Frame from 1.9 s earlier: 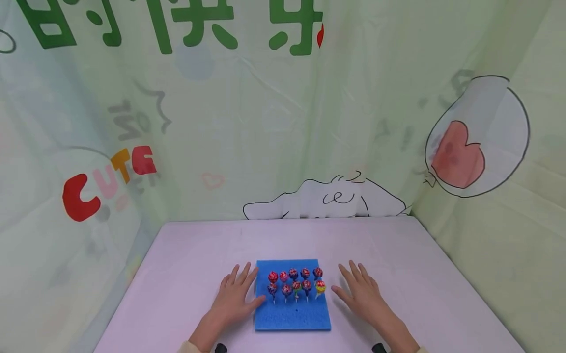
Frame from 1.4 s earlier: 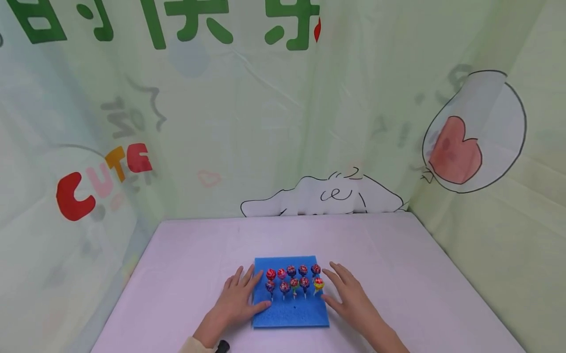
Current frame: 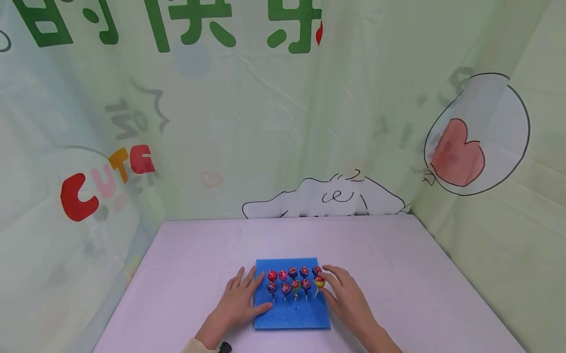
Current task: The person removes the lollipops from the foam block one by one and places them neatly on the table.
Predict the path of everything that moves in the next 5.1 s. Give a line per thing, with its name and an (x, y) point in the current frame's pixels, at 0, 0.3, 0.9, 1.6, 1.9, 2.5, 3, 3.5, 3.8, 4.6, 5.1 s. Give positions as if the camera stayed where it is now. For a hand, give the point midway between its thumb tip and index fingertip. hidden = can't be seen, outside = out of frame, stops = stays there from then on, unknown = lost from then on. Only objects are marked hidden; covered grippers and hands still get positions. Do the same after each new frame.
yellow lollipop: (319, 283) (321, 280) (323, 280) (326, 277) (328, 276) (331, 284) stops
right hand: (332, 283) (334, 278) (335, 277) (339, 274) (340, 275) (342, 284) (342, 285) (341, 285) (341, 284) (335, 275) (329, 266)

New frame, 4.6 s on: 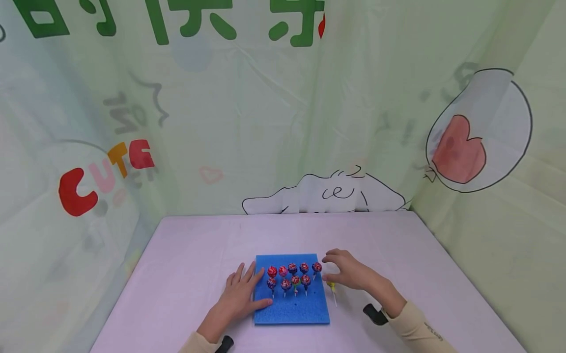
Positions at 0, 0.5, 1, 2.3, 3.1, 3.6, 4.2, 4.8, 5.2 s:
purple lollipop: (317, 268) (317, 268) (317, 267) (316, 262) (318, 269) (322, 271) (330, 277) (340, 280) (340, 281)
right hand: (336, 271) (330, 263) (329, 267) (328, 263) (331, 269) (333, 271) (341, 277) (351, 279) (352, 281)

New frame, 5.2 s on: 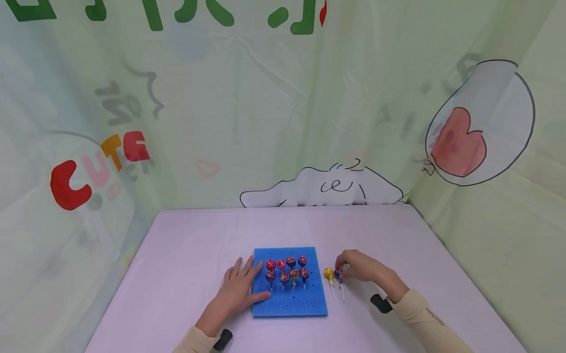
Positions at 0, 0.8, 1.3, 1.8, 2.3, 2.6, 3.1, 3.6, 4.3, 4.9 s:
right hand: (350, 275) (349, 274) (345, 270) (340, 266) (327, 255) (320, 259) (316, 261) (315, 262) (318, 256) (323, 262)

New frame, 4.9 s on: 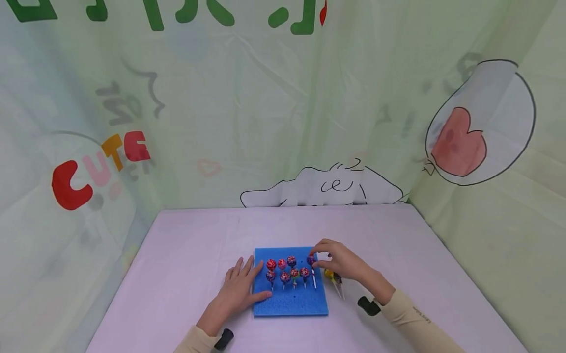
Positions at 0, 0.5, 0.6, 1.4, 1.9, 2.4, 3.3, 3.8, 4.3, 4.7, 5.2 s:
purple lollipop: (311, 261) (315, 261) (316, 261) (325, 267) (332, 267) (339, 268) (350, 273) stops
right hand: (324, 261) (328, 261) (329, 261) (338, 266) (344, 265) (351, 267) (360, 272) (360, 273) (359, 271) (356, 268) (351, 265)

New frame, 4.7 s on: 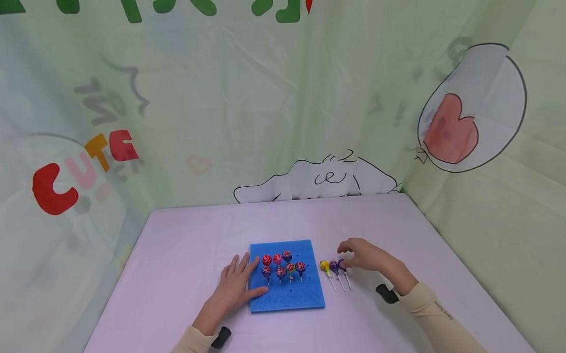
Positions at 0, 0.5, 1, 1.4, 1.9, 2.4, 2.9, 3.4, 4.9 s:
purple lollipop: (300, 268) (300, 268) (300, 268) (300, 268) (300, 268) (300, 267) (301, 263) (305, 259) (327, 261)
right hand: (351, 260) (345, 257) (338, 252) (321, 261) (314, 266) (314, 268) (315, 263) (318, 260) (341, 262)

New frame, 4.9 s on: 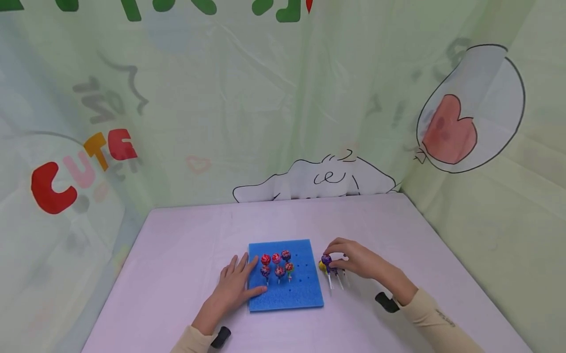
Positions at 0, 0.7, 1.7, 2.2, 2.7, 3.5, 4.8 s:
purple lollipop: (326, 261) (342, 261) (349, 264) stops
right hand: (340, 261) (355, 260) (363, 263) (362, 262) (354, 256) (326, 250) (297, 254)

